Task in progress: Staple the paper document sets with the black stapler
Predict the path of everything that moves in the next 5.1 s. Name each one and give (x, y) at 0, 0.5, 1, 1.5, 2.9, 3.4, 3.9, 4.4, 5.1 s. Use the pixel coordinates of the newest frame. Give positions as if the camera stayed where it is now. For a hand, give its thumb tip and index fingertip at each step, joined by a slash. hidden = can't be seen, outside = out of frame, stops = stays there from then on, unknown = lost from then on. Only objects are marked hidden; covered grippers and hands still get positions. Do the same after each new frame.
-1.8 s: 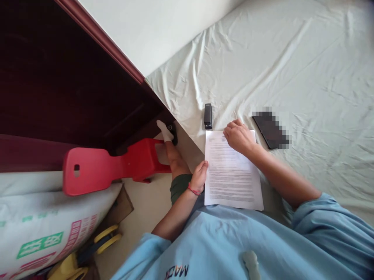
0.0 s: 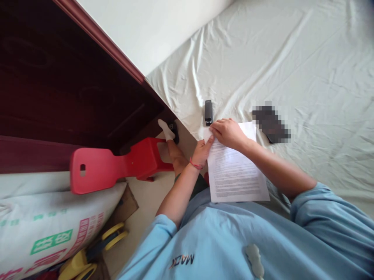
stack of white printed papers: (236, 163) (236, 163) (235, 164) (233, 159) hidden (234, 164) (233, 163) (223, 154) (225, 156)
left hand: (215, 134)/(216, 141) (218, 134)/(215, 143) (218, 138)/(215, 142) (211, 129)/(211, 132) unknown
right hand: (211, 128)/(211, 133) (213, 130)/(205, 131) (209, 129)/(208, 131) (217, 122)/(218, 128) (216, 123)/(203, 119) (230, 126)/(229, 127) (237, 126)/(236, 130) (243, 124)/(244, 123) (237, 130)/(236, 134)

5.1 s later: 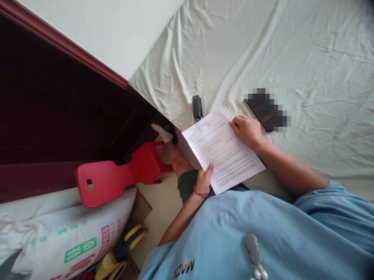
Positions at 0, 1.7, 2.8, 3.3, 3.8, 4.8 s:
right hand: (231, 123)/(231, 126) (228, 147)/(229, 152) (246, 183)/(244, 182) (240, 180)/(233, 182) (235, 125)/(237, 126) (229, 146)/(233, 148)

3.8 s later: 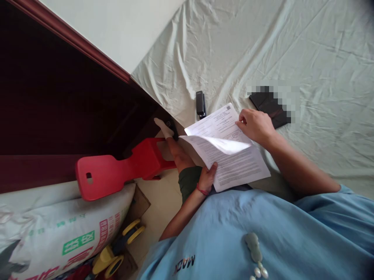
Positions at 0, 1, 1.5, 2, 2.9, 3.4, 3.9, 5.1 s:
stack of white printed papers: (226, 149) (225, 148) (224, 151) (226, 149) (227, 149) (225, 148) (225, 148) (237, 156)
right hand: (238, 122)/(239, 123) (232, 142)/(236, 144) (246, 183)/(255, 188) (230, 139)/(228, 141) (238, 120)/(235, 122) (241, 163)/(247, 169) (234, 141)/(230, 144) (202, 141)/(199, 143)

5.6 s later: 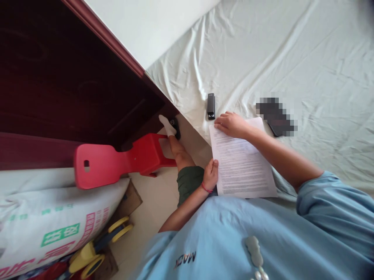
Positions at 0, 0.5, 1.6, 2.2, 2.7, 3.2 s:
stack of white printed papers: (241, 158) (240, 158) (234, 147) (235, 144) hidden hidden
left hand: (218, 160)/(222, 163) (211, 145)/(213, 149) (210, 123)/(205, 120) (209, 121)/(206, 121) unknown
right hand: (215, 125)/(213, 126) (215, 126)/(219, 131) (217, 113)/(216, 117) (217, 110)/(216, 115) (220, 114)/(205, 112) (220, 116)/(207, 111)

